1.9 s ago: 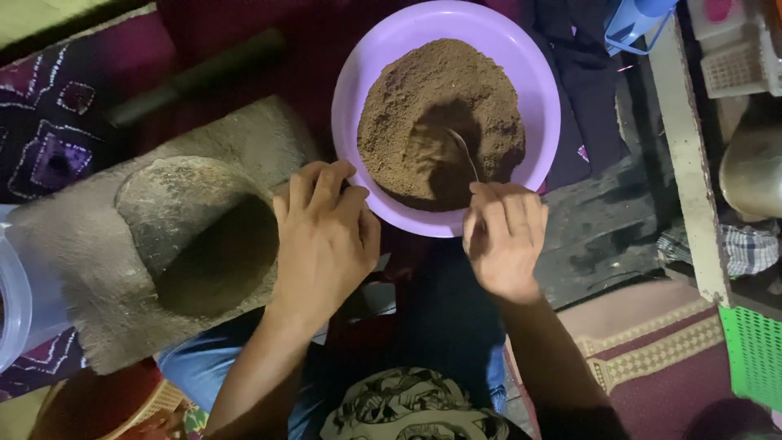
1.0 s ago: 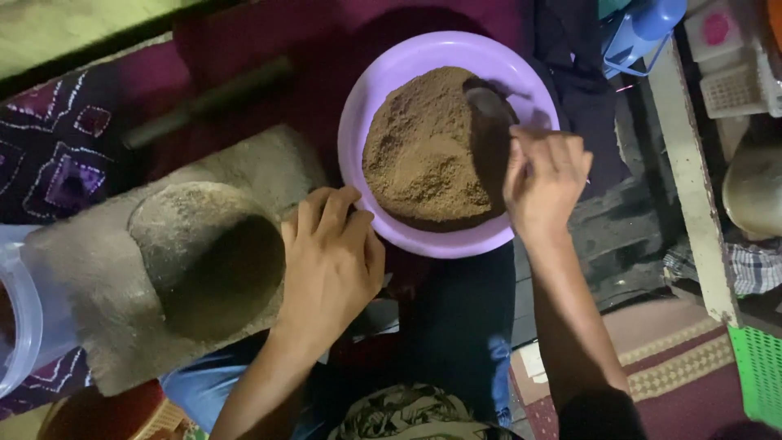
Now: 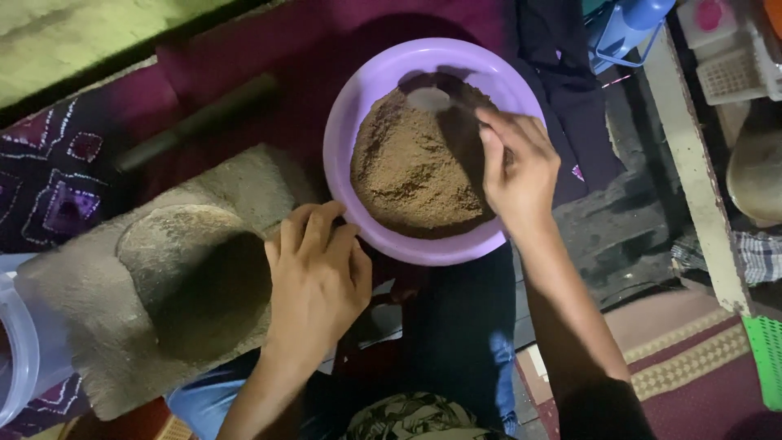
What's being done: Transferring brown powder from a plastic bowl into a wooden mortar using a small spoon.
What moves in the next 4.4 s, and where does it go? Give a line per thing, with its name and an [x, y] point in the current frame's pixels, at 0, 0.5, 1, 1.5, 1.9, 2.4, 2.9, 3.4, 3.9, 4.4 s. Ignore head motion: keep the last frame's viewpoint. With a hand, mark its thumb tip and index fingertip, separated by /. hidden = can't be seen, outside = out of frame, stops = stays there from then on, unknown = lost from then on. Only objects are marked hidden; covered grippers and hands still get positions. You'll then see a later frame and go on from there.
small metal spoon: [440, 101] [412, 169] [396, 187] [479, 87] [414, 120] [432, 158] [469, 125] [466, 166] [447, 217] [471, 142]
right hand: [481, 130]/[478, 116] [435, 193]/[426, 182] [435, 198]/[428, 196] [508, 116]/[501, 107] [445, 123]/[434, 120] [479, 164]/[471, 159] [503, 148]/[500, 138] [505, 187]/[499, 179] [505, 227]/[490, 225] [499, 178]/[489, 169]

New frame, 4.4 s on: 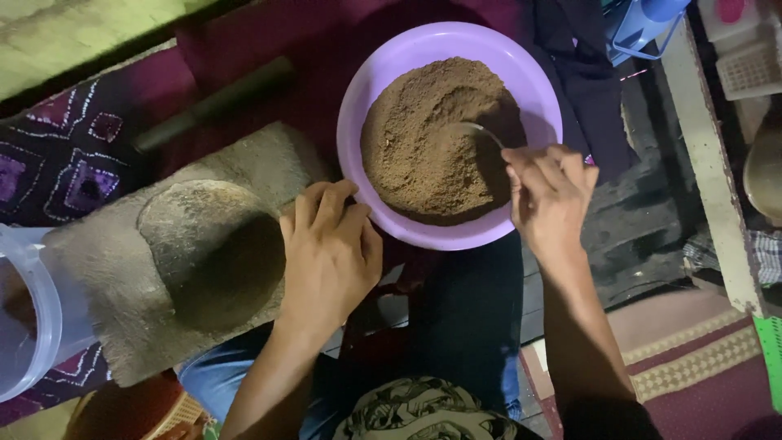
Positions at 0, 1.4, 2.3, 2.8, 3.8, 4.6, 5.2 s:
small metal spoon: [484, 131] [504, 104] [516, 105] [446, 163] [455, 107] [454, 119] [420, 131]
right hand: [511, 167]/[500, 158] [522, 138]/[517, 143] [541, 139]/[540, 150] [469, 184]/[458, 177] [476, 123]/[468, 121] [486, 149]/[475, 142] [464, 138]/[456, 138]

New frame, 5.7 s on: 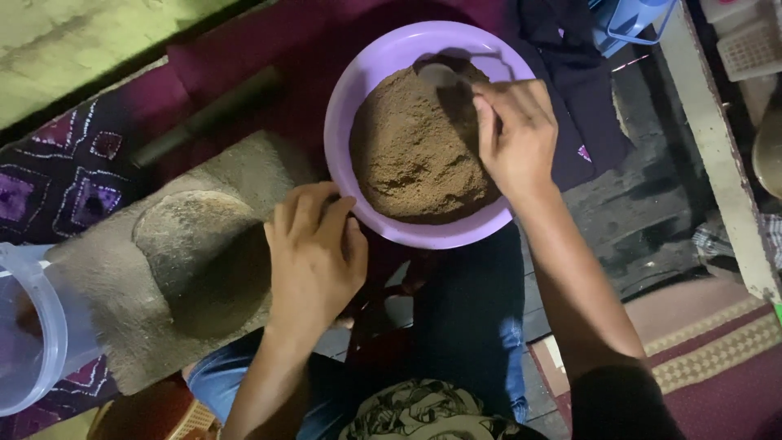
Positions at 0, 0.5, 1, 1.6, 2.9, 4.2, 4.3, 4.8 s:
small metal spoon: [447, 77] [422, 134] [430, 147] [436, 113] [407, 202] [422, 128] [427, 136] [441, 152]
left hand: [349, 224]/[354, 204] [293, 220]/[282, 183] [306, 213]/[292, 179] [337, 199]/[331, 172] [341, 195]/[345, 179] stops
right hand: [477, 97]/[471, 95] [457, 130]/[451, 129] [472, 140]/[467, 140] [463, 126]/[461, 124] [433, 221]/[435, 209] [453, 112]/[446, 114] [469, 124]/[463, 125] [468, 167]/[471, 160]

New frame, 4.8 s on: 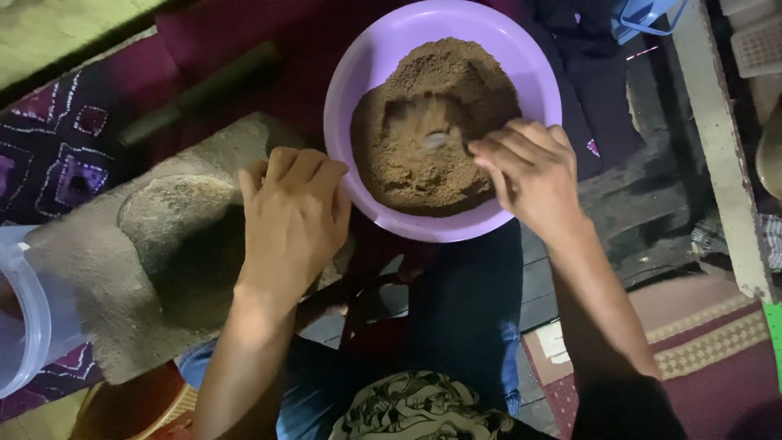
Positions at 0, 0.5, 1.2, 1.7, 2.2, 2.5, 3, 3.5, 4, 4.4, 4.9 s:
small metal spoon: [445, 139] [493, 60] [451, 164] [450, 177] [460, 98] [390, 125] [421, 137] [485, 63] [444, 149] [448, 136] [509, 102]
right hand: [471, 156]/[475, 148] [517, 89]/[516, 93] [470, 210]/[472, 196] [467, 205]/[466, 193] [464, 124]/[471, 113] [429, 145]/[402, 138] [485, 173]/[471, 171] [520, 93]/[512, 85] [492, 179]/[485, 167] [498, 147]/[491, 147] [523, 142]/[524, 137]

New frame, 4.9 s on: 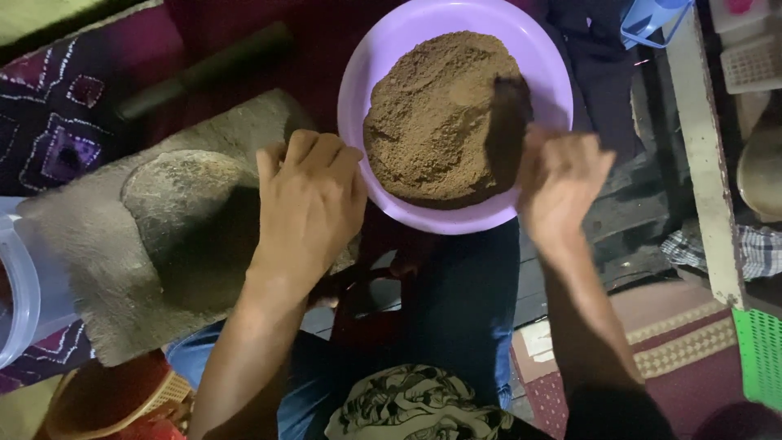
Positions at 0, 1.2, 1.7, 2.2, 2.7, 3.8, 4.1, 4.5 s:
small metal spoon: [518, 98] [493, 109] [487, 178] [470, 146] [507, 79] [449, 150] [457, 135] [427, 170]
right hand: [530, 138]/[529, 134] [515, 144]/[517, 135] [501, 203]/[499, 191] [496, 162]/[496, 155] [537, 114]/[536, 112] [471, 185]/[475, 167] [482, 170]/[478, 157] [454, 193]/[454, 193]

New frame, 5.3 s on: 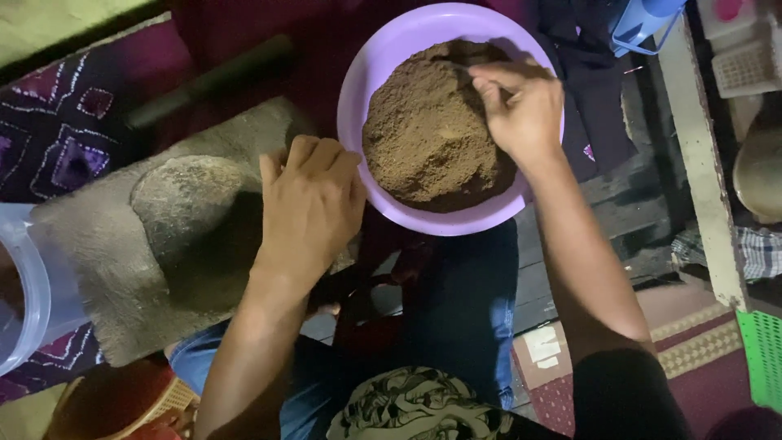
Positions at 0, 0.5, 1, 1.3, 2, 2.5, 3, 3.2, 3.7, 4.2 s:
small metal spoon: [464, 73] [450, 144] [503, 100] [465, 134] [508, 92] [439, 166] [482, 98] [463, 62] [436, 126] [464, 126]
right hand: [490, 79]/[481, 72] [495, 154]/[486, 154] [525, 131]/[519, 133] [503, 158]/[494, 158] [530, 125]/[521, 122] [479, 177]/[466, 174] [517, 117]/[509, 117] [502, 80]/[491, 75] [481, 139]/[467, 136] [484, 154]/[480, 155]

